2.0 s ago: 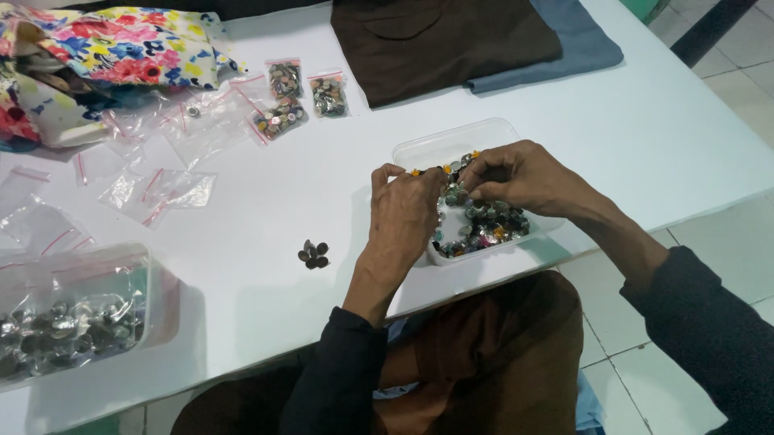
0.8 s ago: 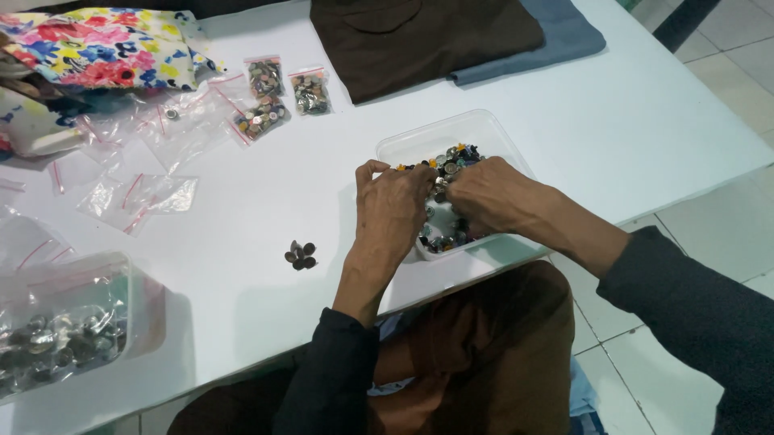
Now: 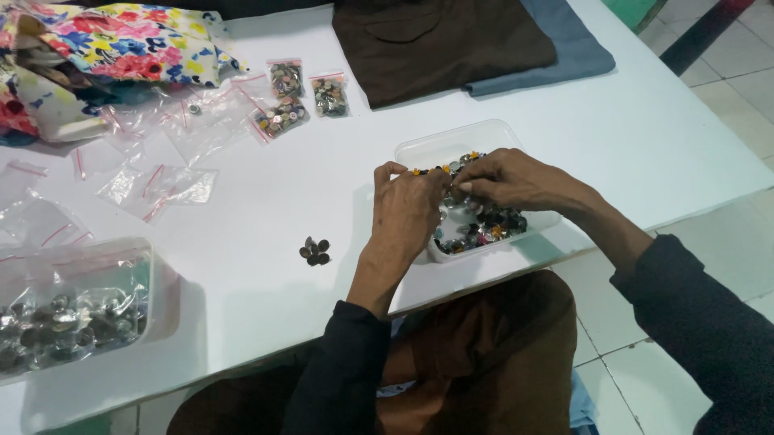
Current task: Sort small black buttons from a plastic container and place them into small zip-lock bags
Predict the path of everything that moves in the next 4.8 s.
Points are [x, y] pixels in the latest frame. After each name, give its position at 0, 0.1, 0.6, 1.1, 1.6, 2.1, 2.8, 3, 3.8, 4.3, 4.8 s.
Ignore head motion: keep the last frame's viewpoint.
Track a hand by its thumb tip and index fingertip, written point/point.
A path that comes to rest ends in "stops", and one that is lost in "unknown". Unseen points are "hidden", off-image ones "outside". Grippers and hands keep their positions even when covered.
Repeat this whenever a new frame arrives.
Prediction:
small clear zip-lock bag with red seal: [185, 185] [185, 185] [185, 185] [185, 185] [185, 185] [185, 185] [185, 185] [189, 189] [245, 186] [292, 215] [291, 206]
left hand: [436, 191]/[448, 187] [437, 192]/[448, 187] [407, 207]/[412, 190] [307, 281]/[304, 276] [307, 282]/[291, 270] [303, 287]/[291, 275] [251, 254]/[202, 213] [246, 246]/[200, 208] [234, 208]/[186, 193] [276, 237]/[273, 228] [271, 243]/[279, 230]
right hand: [462, 184]/[446, 185] [461, 180]/[446, 179] [436, 203]/[418, 183] [329, 269]/[324, 266] [324, 272]/[324, 258] [327, 264]/[329, 254] [202, 192]/[178, 175] [212, 193]/[201, 191] [254, 157]/[256, 171] [301, 173]/[295, 184] [296, 246]/[279, 224]

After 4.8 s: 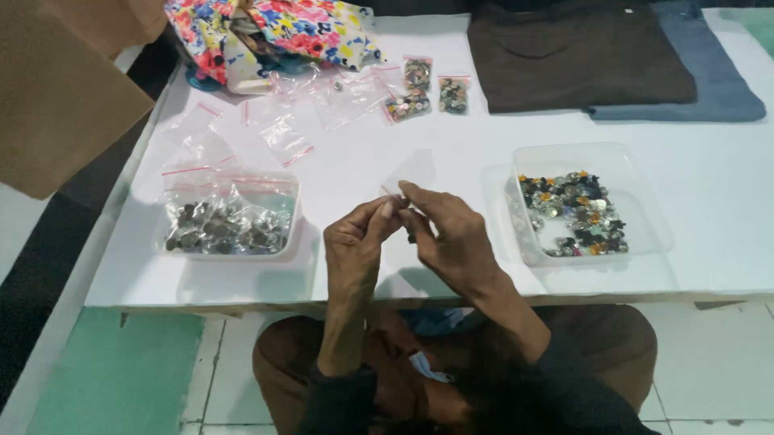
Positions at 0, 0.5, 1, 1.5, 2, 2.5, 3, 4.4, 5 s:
small clear zip-lock bag with red seal: [410, 178] [412, 194] [401, 204] [422, 200] [416, 215] [418, 219] [396, 219] [391, 226] [381, 220]
left hand: [392, 202]/[398, 195] [412, 209]/[414, 203] [411, 216]/[411, 213] [405, 220]/[409, 210] [400, 213]/[409, 206] [408, 223]/[411, 219] [376, 220]/[377, 218] [379, 221]/[380, 216] [363, 222]/[367, 220]
right hand: [407, 212]/[402, 188] [428, 207]/[428, 188] [431, 221]/[422, 180] [442, 213]/[432, 177] [439, 227]/[423, 221] [444, 220]/[429, 219] [417, 218]/[400, 183] [400, 205]/[391, 194] [429, 231]/[417, 220]

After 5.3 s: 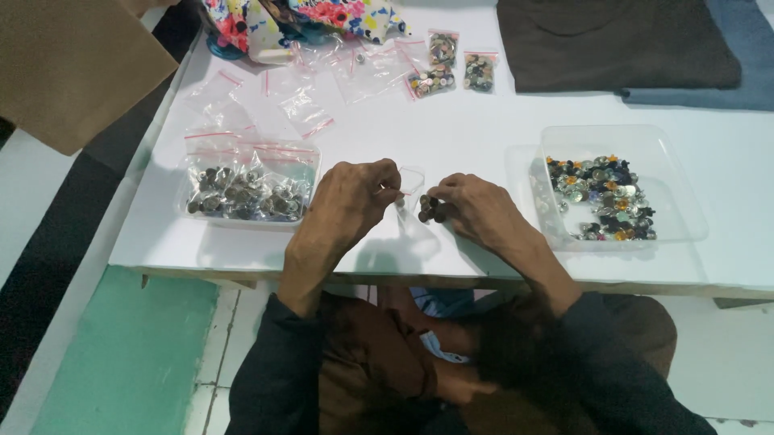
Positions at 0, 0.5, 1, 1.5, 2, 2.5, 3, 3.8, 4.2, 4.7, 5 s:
small clear zip-lock bag with red seal: [408, 193] [399, 193] [406, 195] [407, 202] [401, 195] [410, 204] [376, 195] [392, 201] [411, 199] [408, 206] [379, 218]
bunch of small black buttons: [431, 209] [428, 210] [428, 214] [428, 214] [418, 212] [413, 213] [380, 209] [398, 209] [406, 214] [417, 219] [400, 224]
left hand: [393, 193]/[394, 191] [388, 192]/[387, 190] [393, 192]/[394, 192] [398, 194]/[400, 190] [391, 194]/[392, 191] [403, 199]/[404, 197] [370, 195]/[372, 192] [392, 195]/[390, 195] [418, 198]/[415, 192] [431, 197]/[421, 179] [412, 187]/[412, 197]
right hand: [446, 211]/[430, 196] [444, 208]/[420, 198] [457, 185]/[448, 177] [423, 179]/[413, 168] [439, 212]/[434, 202] [424, 171]/[418, 163] [414, 209]/[413, 196] [407, 178]/[394, 164] [428, 199]/[425, 148] [435, 191]/[427, 180] [425, 191]/[414, 187]

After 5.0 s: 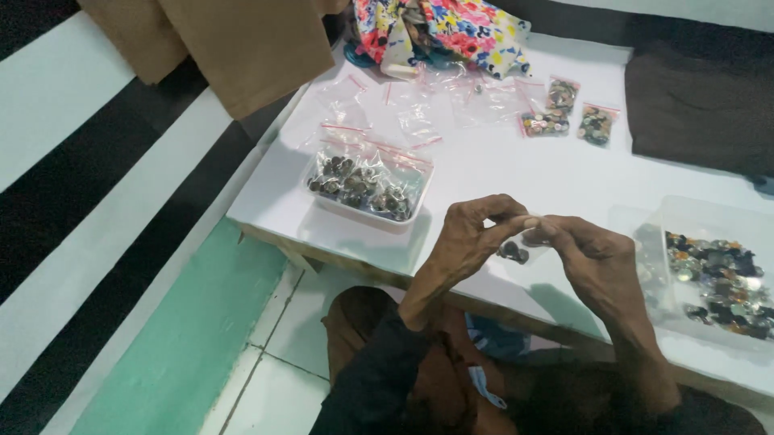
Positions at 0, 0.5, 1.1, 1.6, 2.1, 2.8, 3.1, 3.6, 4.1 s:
small clear zip-lock bag with red seal: [518, 240] [447, 191] [337, 163] [340, 159] [347, 161] stops
bunch of small black buttons: [513, 251] [434, 213] [330, 183] hidden hidden hidden hidden hidden hidden
left hand: [534, 219]/[529, 229] [448, 161]/[446, 168] [347, 139]/[342, 138] [350, 137]/[343, 119] [351, 134]/[343, 119] [370, 138]/[372, 117] [331, 104]/[344, 99] [339, 162]/[337, 146] [327, 149]/[336, 136]
right hand: [542, 227]/[529, 221] [455, 220]/[483, 151] [335, 213]/[336, 172] [319, 228]/[330, 168] [362, 188]/[370, 154] [370, 202]/[377, 156] [355, 211]/[352, 171] [343, 208]/[346, 166] [350, 210]/[354, 165]

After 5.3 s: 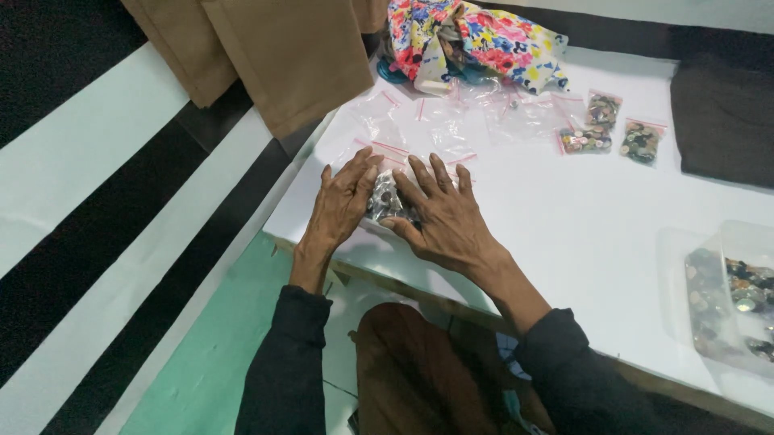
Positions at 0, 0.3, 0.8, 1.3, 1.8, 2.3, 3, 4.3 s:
left hand: [378, 170]/[385, 157] [377, 171]/[382, 151] [405, 186]/[403, 187] [734, 289]/[764, 281] [716, 271]/[749, 259] [737, 264]/[769, 256] [730, 246]/outside [713, 260]/[766, 250]
right hand: [383, 223]/[394, 174] [385, 222]/[396, 173] [452, 205]/[456, 188] outside outside/[773, 269] outside outside/[752, 284] [759, 290]/[737, 272]

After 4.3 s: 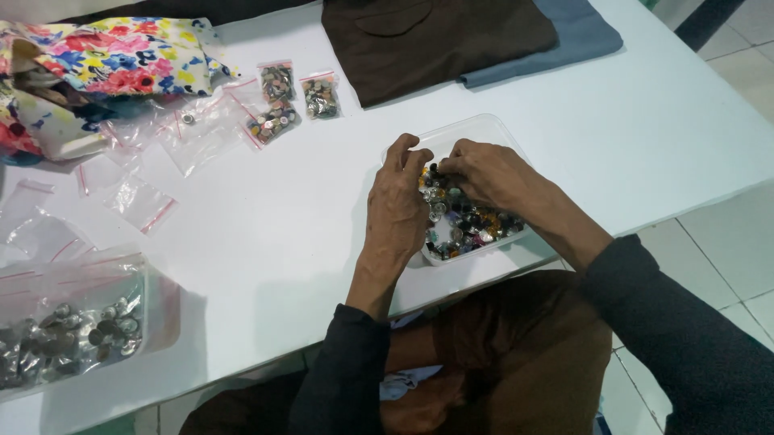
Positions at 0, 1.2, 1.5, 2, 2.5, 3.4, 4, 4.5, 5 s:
left hand: [409, 186]/[429, 160] [416, 200]/[436, 149] [414, 200]/[435, 142] [411, 162]/[434, 144] [411, 168]/[433, 140] [436, 179]/[436, 166] [417, 185]/[426, 151] [408, 186]/[423, 158] [431, 182]/[435, 163]
right hand: [461, 181]/[445, 174] [460, 187]/[447, 178] [450, 179]/[434, 178] [446, 186]/[437, 180] [442, 184]/[436, 177] [441, 174]/[433, 175] [446, 208]/[433, 203] [433, 204]/[417, 200] [450, 181]/[446, 188]

